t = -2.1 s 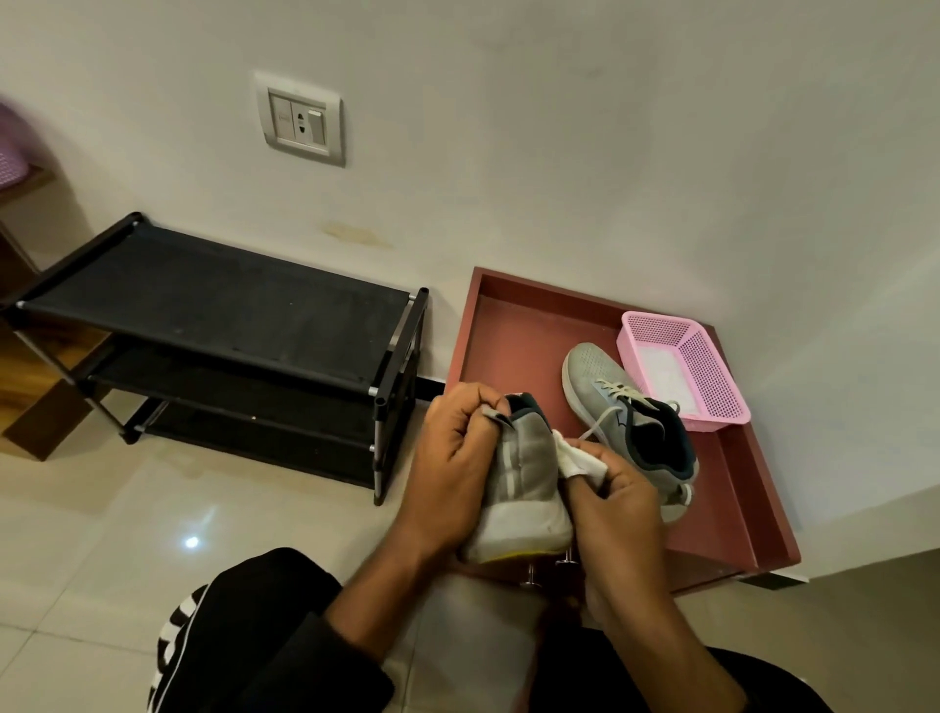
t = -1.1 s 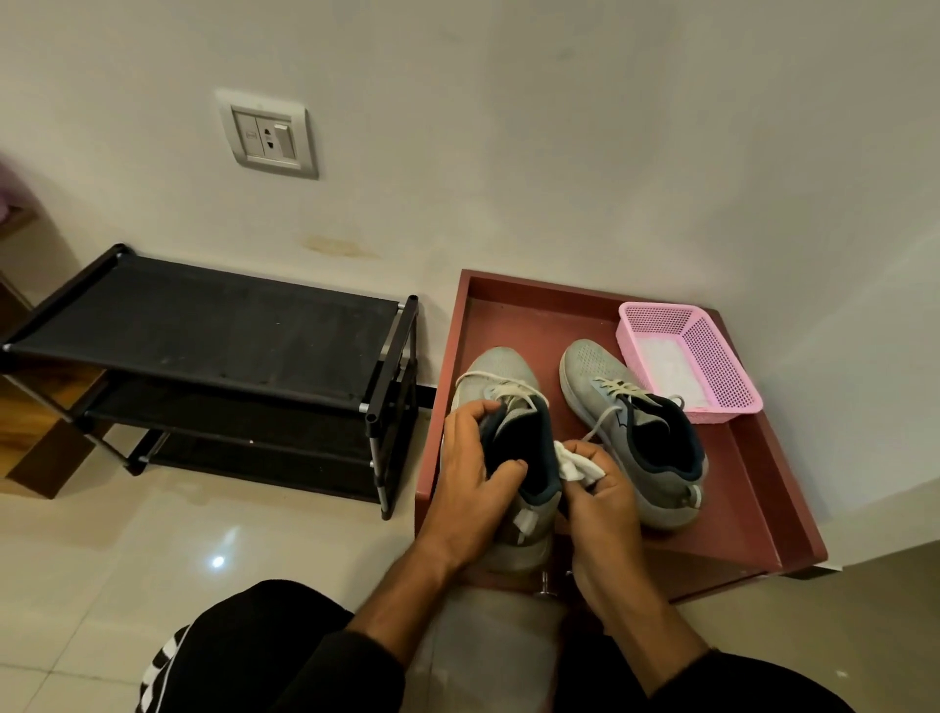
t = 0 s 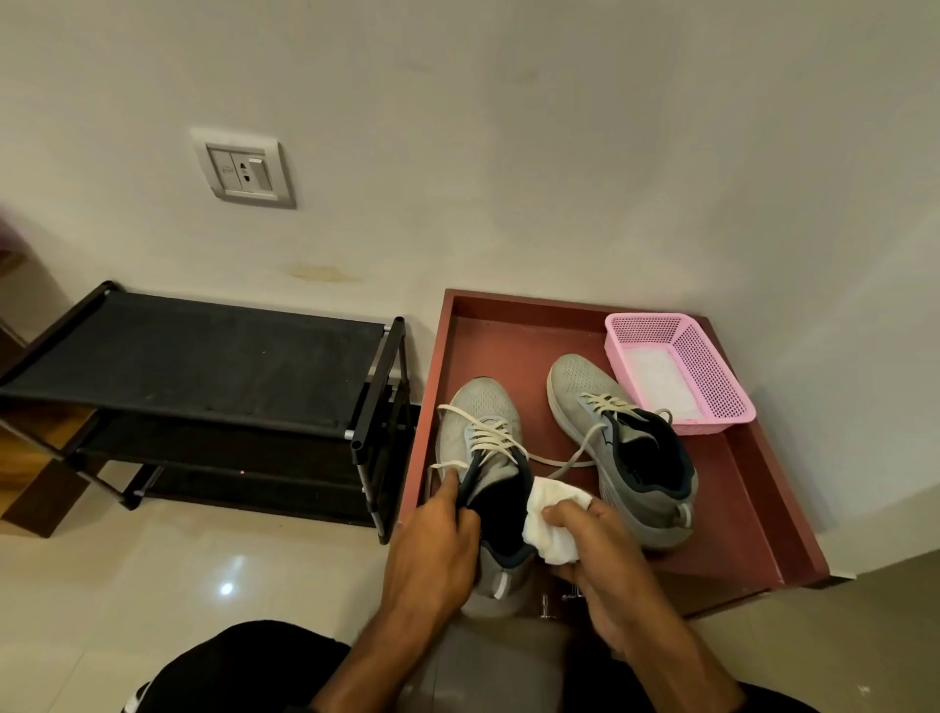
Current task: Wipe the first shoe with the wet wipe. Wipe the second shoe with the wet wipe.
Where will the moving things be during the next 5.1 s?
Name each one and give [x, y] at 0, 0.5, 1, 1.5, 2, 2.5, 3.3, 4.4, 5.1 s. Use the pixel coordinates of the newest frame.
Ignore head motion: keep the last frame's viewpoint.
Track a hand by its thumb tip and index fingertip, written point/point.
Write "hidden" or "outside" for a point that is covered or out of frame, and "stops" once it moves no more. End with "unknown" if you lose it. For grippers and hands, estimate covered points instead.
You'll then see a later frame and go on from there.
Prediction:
grey sneaker: [489, 485] [493, 402] [491, 381] [492, 380] [520, 389] stops
grey sneaker: [623, 444] [623, 444] [623, 444] [623, 444] [623, 444] [623, 444] [590, 506] stops
white wet wipe: [554, 517] [547, 421] [540, 391] [539, 393] [585, 435] [703, 445] [680, 528] [687, 458] [711, 442]
left hand: [462, 498]/[457, 448] [467, 411]/[472, 388] [473, 382]/[479, 380] [472, 379]/[475, 369] [501, 409]/[497, 396] [600, 447]/[590, 437] [582, 531]/[583, 475] [640, 457]/[643, 441] [655, 454]/[648, 448]
right hand: [546, 515]/[526, 495] [539, 423]/[523, 415] [532, 394]/[523, 380] [530, 396]/[520, 383] [586, 430]/[577, 408] [701, 438]/[701, 421] [680, 519]/[668, 508] [688, 456]/[679, 435] [712, 439]/[702, 414]

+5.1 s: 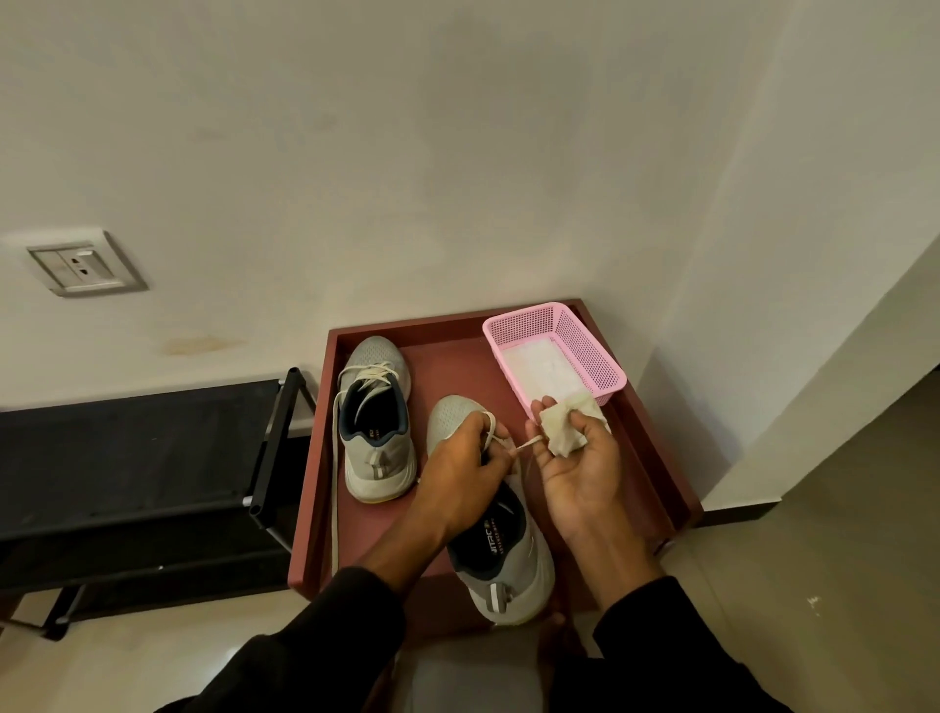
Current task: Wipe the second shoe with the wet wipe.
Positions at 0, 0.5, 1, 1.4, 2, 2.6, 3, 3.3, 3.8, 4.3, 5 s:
grey sneaker: [491, 512] [491, 507] [494, 508] [501, 509] [503, 507] [491, 524] [497, 538] [499, 531] [496, 528] [494, 528] [490, 505]
white wet wipe: [568, 420] [566, 433] [571, 432] [552, 437] [558, 428] [587, 416] [581, 417] [555, 428] [523, 452] [518, 453] [559, 456]
left hand: [514, 446]/[507, 442] [520, 437]/[505, 459] [514, 433]/[502, 462] [511, 426]/[495, 459] [505, 420]/[498, 445] [497, 410]/[499, 435] [522, 377]/[529, 400] [493, 327]/[514, 345] [355, 278]/[384, 302] [310, 398]/[332, 408] [545, 549]/[524, 534]
right hand: [565, 418]/[557, 396] [561, 423]/[554, 406] [562, 427]/[559, 412] [547, 441]/[538, 420] [557, 427]/[543, 411] [582, 415]/[574, 397] [579, 414]/[575, 400] [548, 426]/[529, 421] [518, 449]/[503, 445] [508, 454]/[496, 445] [548, 466]/[527, 458]

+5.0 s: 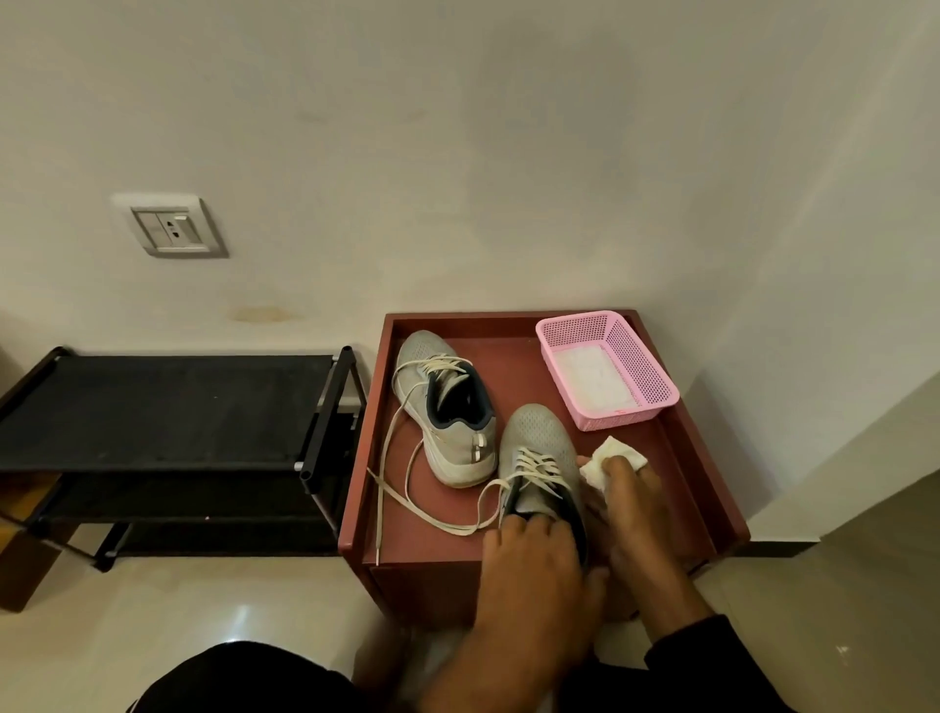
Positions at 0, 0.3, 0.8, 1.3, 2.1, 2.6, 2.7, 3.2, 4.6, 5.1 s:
grey sneaker: [540, 500] [537, 497] [495, 470] [488, 466] [479, 466] [484, 469] [482, 471] stops
white wet wipe: [613, 462] [610, 462] [558, 443] [504, 467] [463, 529] [493, 497] [510, 479] [496, 475] [493, 438] [485, 449]
left hand: [595, 549]/[572, 532] [569, 549]/[559, 531] [493, 502]/[480, 505] [472, 474]/[473, 485] [459, 452]/[444, 487] [460, 453]/[443, 486] [459, 453]/[437, 488] [457, 450]/[437, 485] [447, 469]/[461, 479] [464, 470]/[477, 470]
right hand: [601, 470]/[578, 460] [599, 468]/[587, 456] [551, 440]/[545, 424] [512, 477]/[498, 449] [476, 504]/[463, 498] [514, 489]/[488, 476] [534, 483]/[510, 456] [515, 476]/[498, 453] [507, 439]/[490, 425] [509, 449]/[487, 431]

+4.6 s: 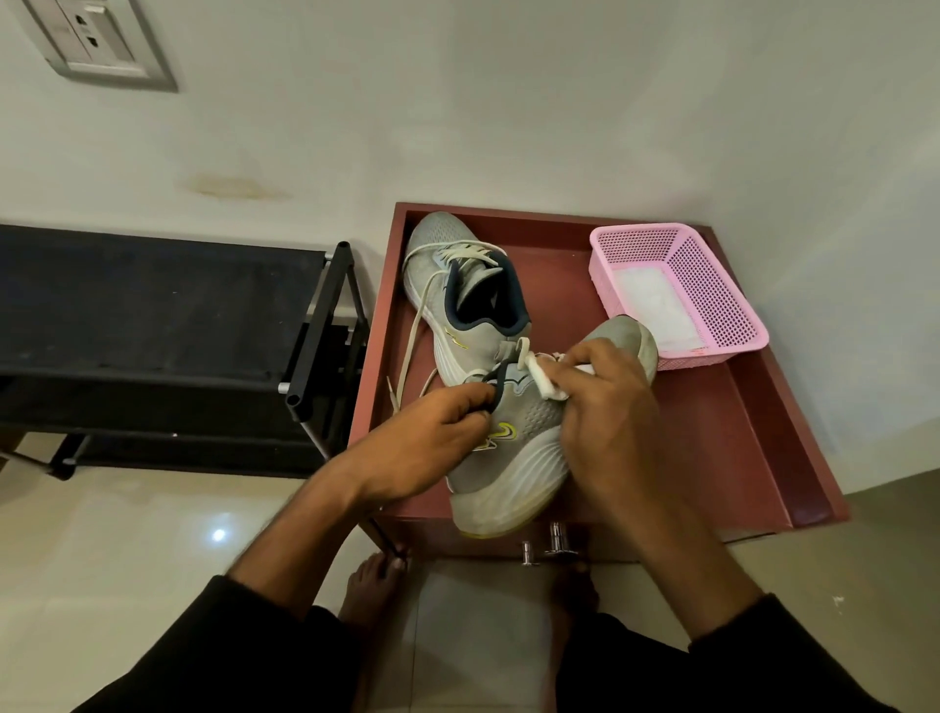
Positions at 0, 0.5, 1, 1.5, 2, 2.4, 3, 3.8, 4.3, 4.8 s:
white wet wipe: [548, 376] [539, 390] [538, 409] [564, 415] [537, 456] [507, 491] [547, 464] [600, 396] [563, 425] [623, 378]
left hand: [494, 415]/[504, 426] [513, 416]/[527, 416] [500, 424]/[532, 412] [490, 423]/[529, 402] [487, 419]/[530, 396] [480, 415]/[517, 403] [505, 419]/[519, 398] stops
right hand: [571, 379]/[543, 359] [575, 394]/[540, 366] [567, 414]/[537, 382] [592, 413]/[559, 381] [576, 457]/[540, 421] [551, 487]/[516, 452] [586, 462]/[548, 449] [635, 405]/[610, 379] [605, 426]/[574, 403] [657, 392]/[630, 362]

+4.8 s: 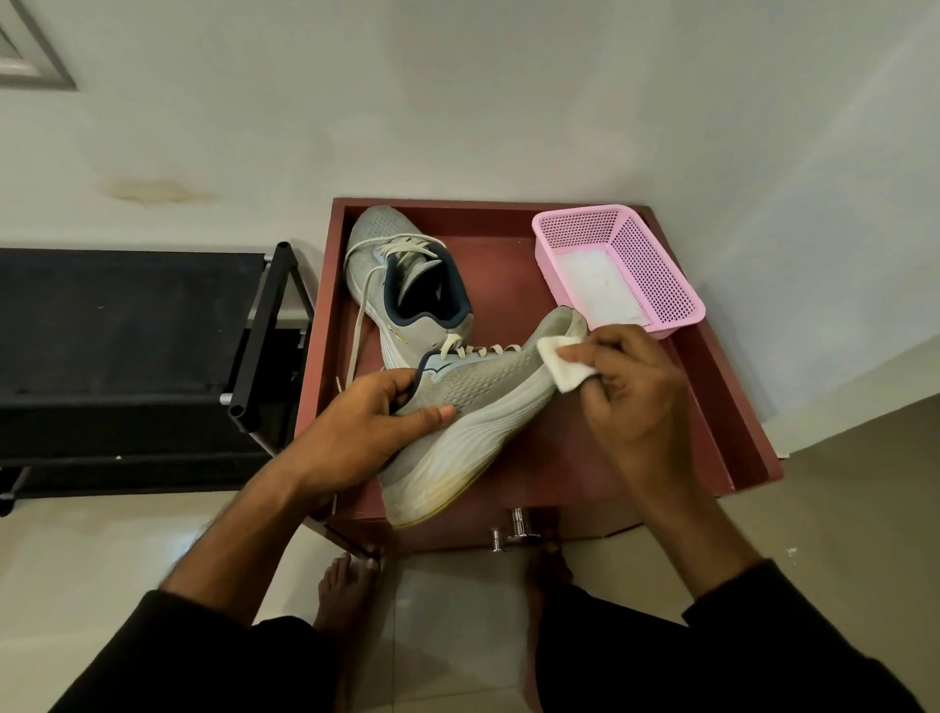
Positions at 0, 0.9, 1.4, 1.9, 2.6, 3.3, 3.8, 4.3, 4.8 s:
white wet wipe: [564, 362] [543, 359] [479, 390] [526, 380] [481, 403] [455, 399] [490, 385] stops
left hand: [450, 412]/[465, 389] [449, 413]/[472, 403] [447, 424]/[475, 419] [453, 421]/[483, 410] [446, 417]/[478, 409] [452, 410]/[492, 393] [456, 384]/[464, 406] [432, 369]/[433, 410] [431, 362]/[432, 409]
right hand: [597, 373]/[569, 346] [566, 372]/[542, 349] [512, 397]/[486, 380] [564, 385]/[536, 366] [517, 406]/[487, 389] [497, 396]/[469, 365] [525, 396]/[491, 355] stops

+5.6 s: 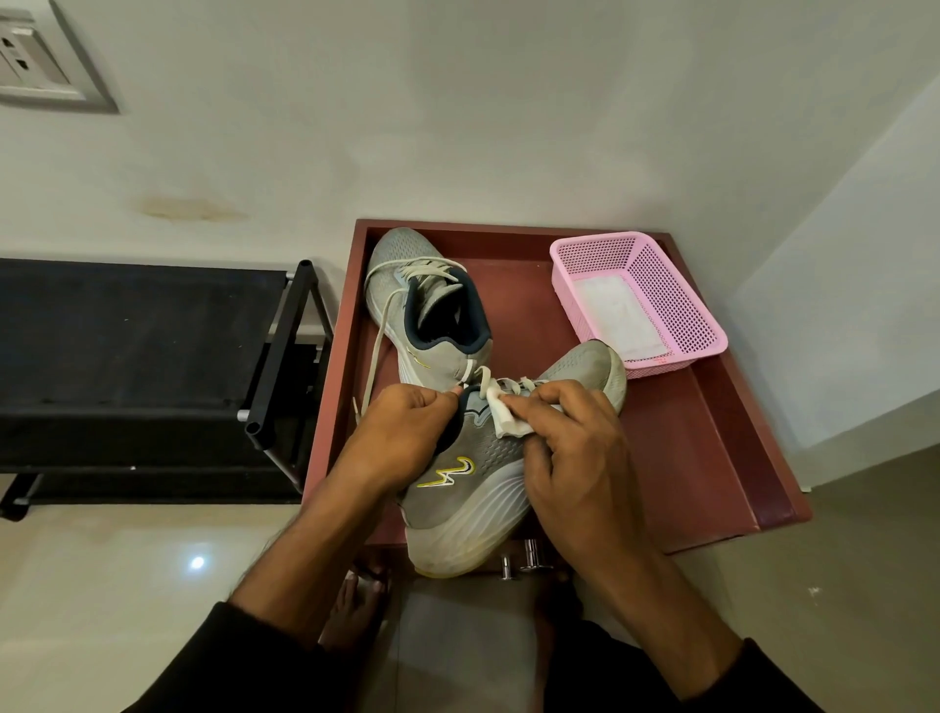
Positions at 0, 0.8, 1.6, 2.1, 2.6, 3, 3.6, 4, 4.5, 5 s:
grey sneaker: [496, 456] [496, 455] [496, 455] [496, 457] [498, 463] [488, 475] [485, 473] [474, 467] stops
white wet wipe: [507, 412] [507, 409] [504, 408] [505, 411] [501, 412] [509, 426] [551, 415] [511, 430] [576, 391] [565, 405]
left hand: [462, 383]/[441, 441] [451, 376]/[445, 426] [440, 378]/[450, 424] [462, 368]/[461, 417] [482, 401]/[478, 401] [466, 405]/[460, 393] [467, 406]/[462, 394] [447, 396]/[448, 388] stops
right hand: [540, 422]/[507, 382] [541, 421]/[509, 382] [537, 423]/[508, 381] [539, 424]/[509, 385] [512, 426]/[502, 384] [553, 430]/[505, 402] [591, 433]/[547, 402] [561, 453]/[504, 411] [614, 422]/[569, 380] [609, 432]/[565, 396]

